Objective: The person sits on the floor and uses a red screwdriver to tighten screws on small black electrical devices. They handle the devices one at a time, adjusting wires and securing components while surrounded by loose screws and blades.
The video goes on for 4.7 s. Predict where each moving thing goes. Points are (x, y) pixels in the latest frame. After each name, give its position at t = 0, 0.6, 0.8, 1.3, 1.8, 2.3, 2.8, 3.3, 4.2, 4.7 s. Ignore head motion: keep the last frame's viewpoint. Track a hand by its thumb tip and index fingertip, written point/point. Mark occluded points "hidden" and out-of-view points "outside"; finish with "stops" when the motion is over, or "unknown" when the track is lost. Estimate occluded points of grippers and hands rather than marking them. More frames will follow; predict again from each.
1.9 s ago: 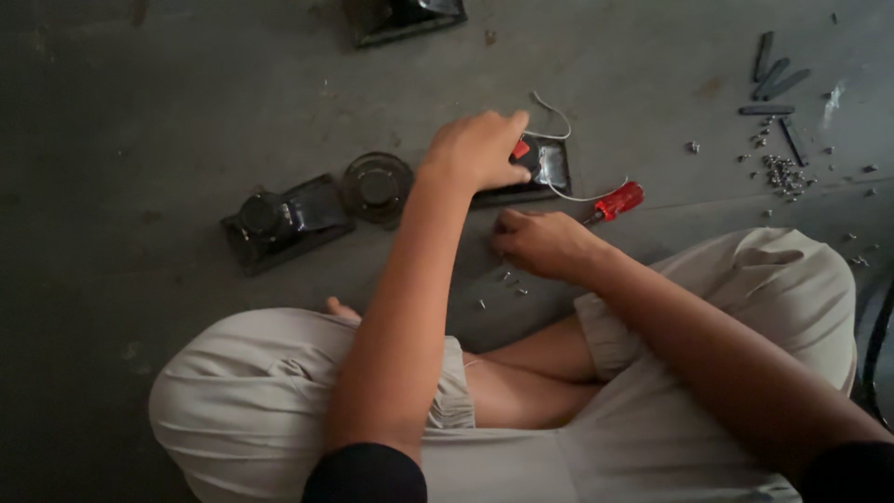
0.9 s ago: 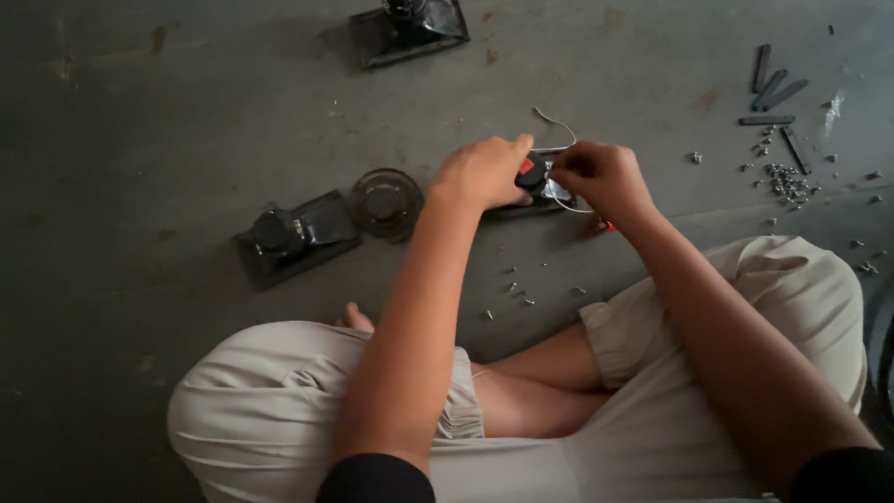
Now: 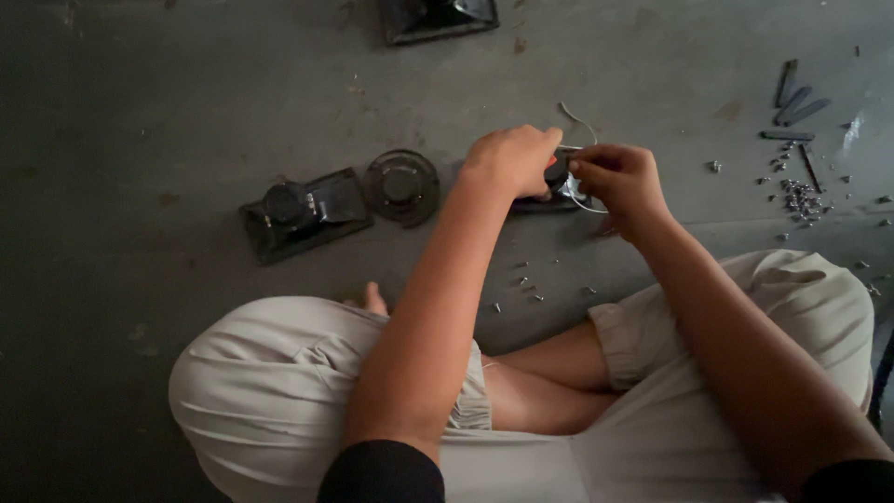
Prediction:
red-handled screwdriver: (636, 218) (636, 218) (633, 219) (683, 181) (634, 150) (634, 153) (633, 151) (629, 147) (631, 145) (620, 151)
right hand: (573, 167)/(572, 159) (612, 157)/(632, 138) (631, 235)/(629, 197) (665, 193)/(670, 151) (605, 170)/(607, 136) (610, 171)/(609, 139) (604, 170)/(607, 128) (606, 168)/(603, 124) (606, 164)/(606, 121) (599, 169)/(599, 128)

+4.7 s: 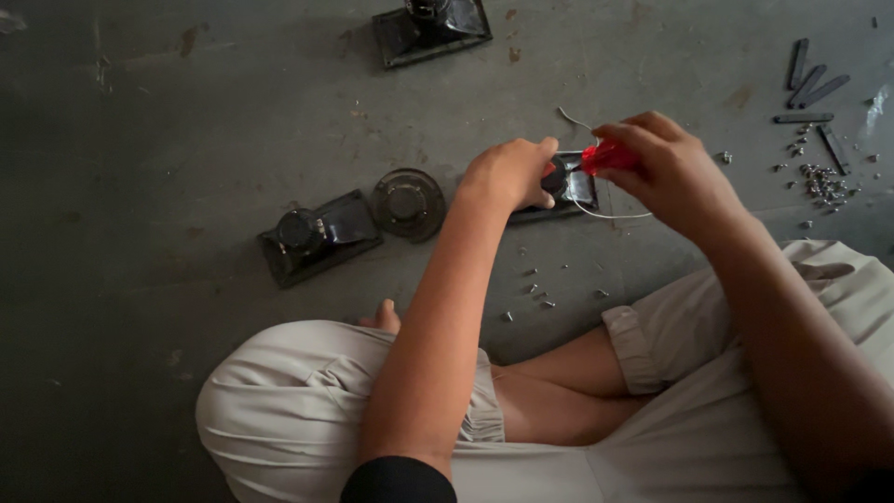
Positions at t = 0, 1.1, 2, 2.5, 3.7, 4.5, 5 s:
red-handled screwdriver: (605, 158) (589, 139) (586, 153) (593, 143) (587, 136) (590, 142) (580, 142)
right hand: (600, 172)/(597, 131) (574, 158)/(592, 101) (600, 130)/(615, 118) (584, 138)/(601, 106) (580, 146)/(588, 111) (577, 142)/(589, 120) (561, 151)/(586, 114)

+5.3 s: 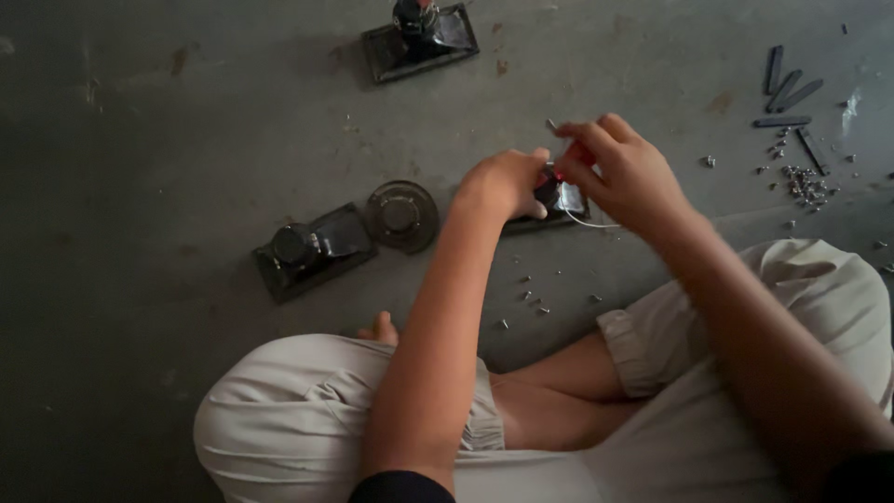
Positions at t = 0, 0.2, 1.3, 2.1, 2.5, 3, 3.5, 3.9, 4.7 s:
red-handled screwdriver: (576, 158) (578, 158) (577, 155) (579, 162) (586, 157) (659, 221) (644, 201) stops
black device with white wires and red tab: (555, 197) (554, 194) (551, 198) (551, 205) (551, 202) (550, 197) (540, 183) (536, 177) (525, 182)
left hand: (539, 215)/(538, 170) (536, 218)/(533, 175) (537, 217)/(534, 178) (538, 219)/(532, 172) (537, 218)/(535, 169) (538, 220)/(527, 175) (564, 186)/(520, 152) (512, 170)/(553, 141) (434, 171)/(415, 121)
right hand: (562, 171)/(568, 129) (567, 154)/(575, 118) (566, 170)/(567, 128) (556, 187)/(578, 145) (553, 176)/(600, 151) (634, 207)/(647, 189) (638, 200)/(659, 176) (579, 276)/(570, 245) (575, 271)/(569, 260)

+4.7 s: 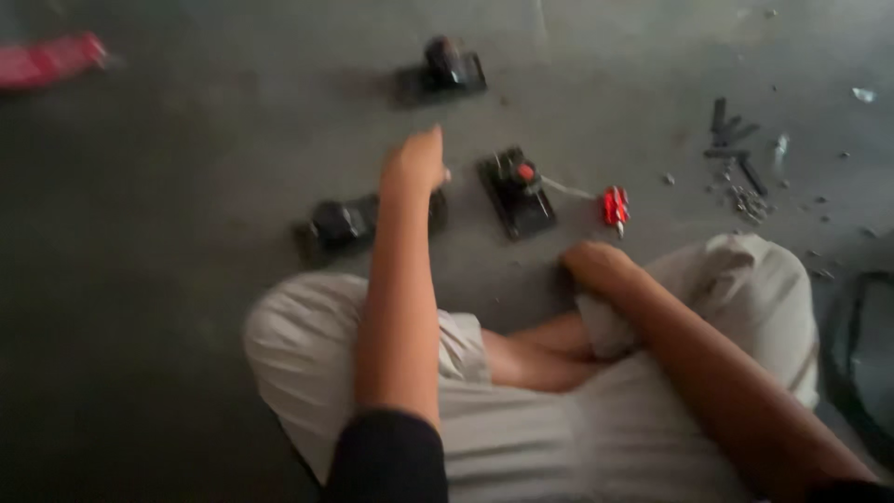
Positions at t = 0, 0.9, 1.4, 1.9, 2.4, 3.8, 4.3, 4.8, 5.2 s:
black device with white wires and red tab: (518, 190) (513, 187) (522, 151) (399, 185) (392, 190) stops
black rectangular device with round top: (443, 71) (443, 71) (443, 71) (443, 71) (434, 75) (522, 201) (522, 201) (530, 200) (531, 205)
left hand: (444, 176)/(431, 136) (457, 215)/(449, 188) (205, 186)/(238, 186) (229, 177)/(257, 180) (287, 180)/(308, 182) (479, 230)/(469, 204) (475, 221)/(459, 205) (525, 224)/(530, 170) (529, 225)/(535, 178)
right hand: (560, 275)/(556, 266) (506, 209)/(551, 155) (511, 174)/(565, 128) (428, 209)/(437, 164) (435, 94)/(427, 19) (516, 262)/(512, 256) (519, 277)/(515, 274) (555, 214)/(554, 203) (562, 183)/(562, 180)

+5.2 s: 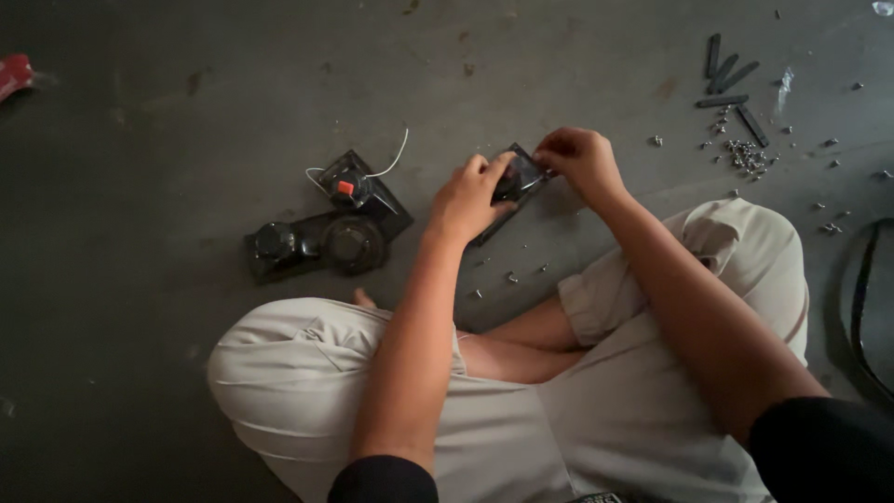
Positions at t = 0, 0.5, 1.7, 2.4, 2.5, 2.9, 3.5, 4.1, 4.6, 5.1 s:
left hand: (509, 207)/(510, 156) (495, 219)/(519, 177) (519, 215)/(491, 146) (520, 214)/(495, 142) (522, 213)/(495, 142) (522, 214)/(499, 143) (522, 214)/(501, 145) (520, 214)/(498, 147) stops
right hand: (541, 156)/(542, 152) (535, 177)/(535, 169) (531, 187)/(530, 181) (535, 177)/(531, 179) (534, 179)/(531, 182) (537, 178)/(531, 181) (536, 179)/(532, 178) (530, 180)/(526, 181) (528, 181)/(521, 180) (579, 171)/(595, 138)

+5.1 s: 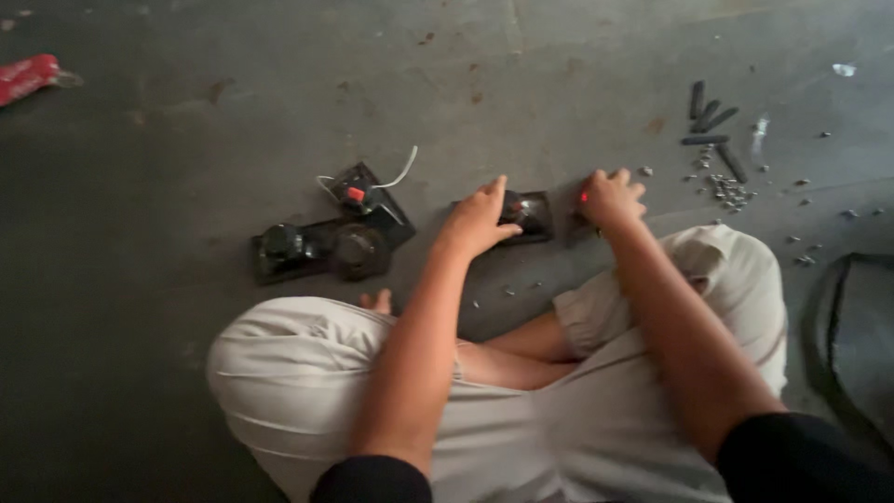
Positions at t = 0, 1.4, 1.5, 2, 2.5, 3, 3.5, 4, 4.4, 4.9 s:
red-handled screwdriver: (585, 198) (603, 145) (602, 150) (588, 162) (558, 183) (551, 187) (535, 191) stops
left hand: (516, 232)/(498, 173) (523, 209)/(512, 196) (523, 209)/(514, 191) (523, 202)/(514, 193) (499, 180)/(504, 186) (502, 178)/(504, 187) (503, 180)/(506, 187) (506, 183)/(506, 189) stops
right hand: (574, 196)/(590, 167) (606, 148)/(611, 109) (600, 151)/(607, 112) (577, 159)/(585, 141) (539, 199)/(554, 166) (533, 201)/(548, 168) (531, 198)/(533, 165) (537, 184)/(554, 148) (526, 192)/(531, 157) (537, 186)/(549, 167)

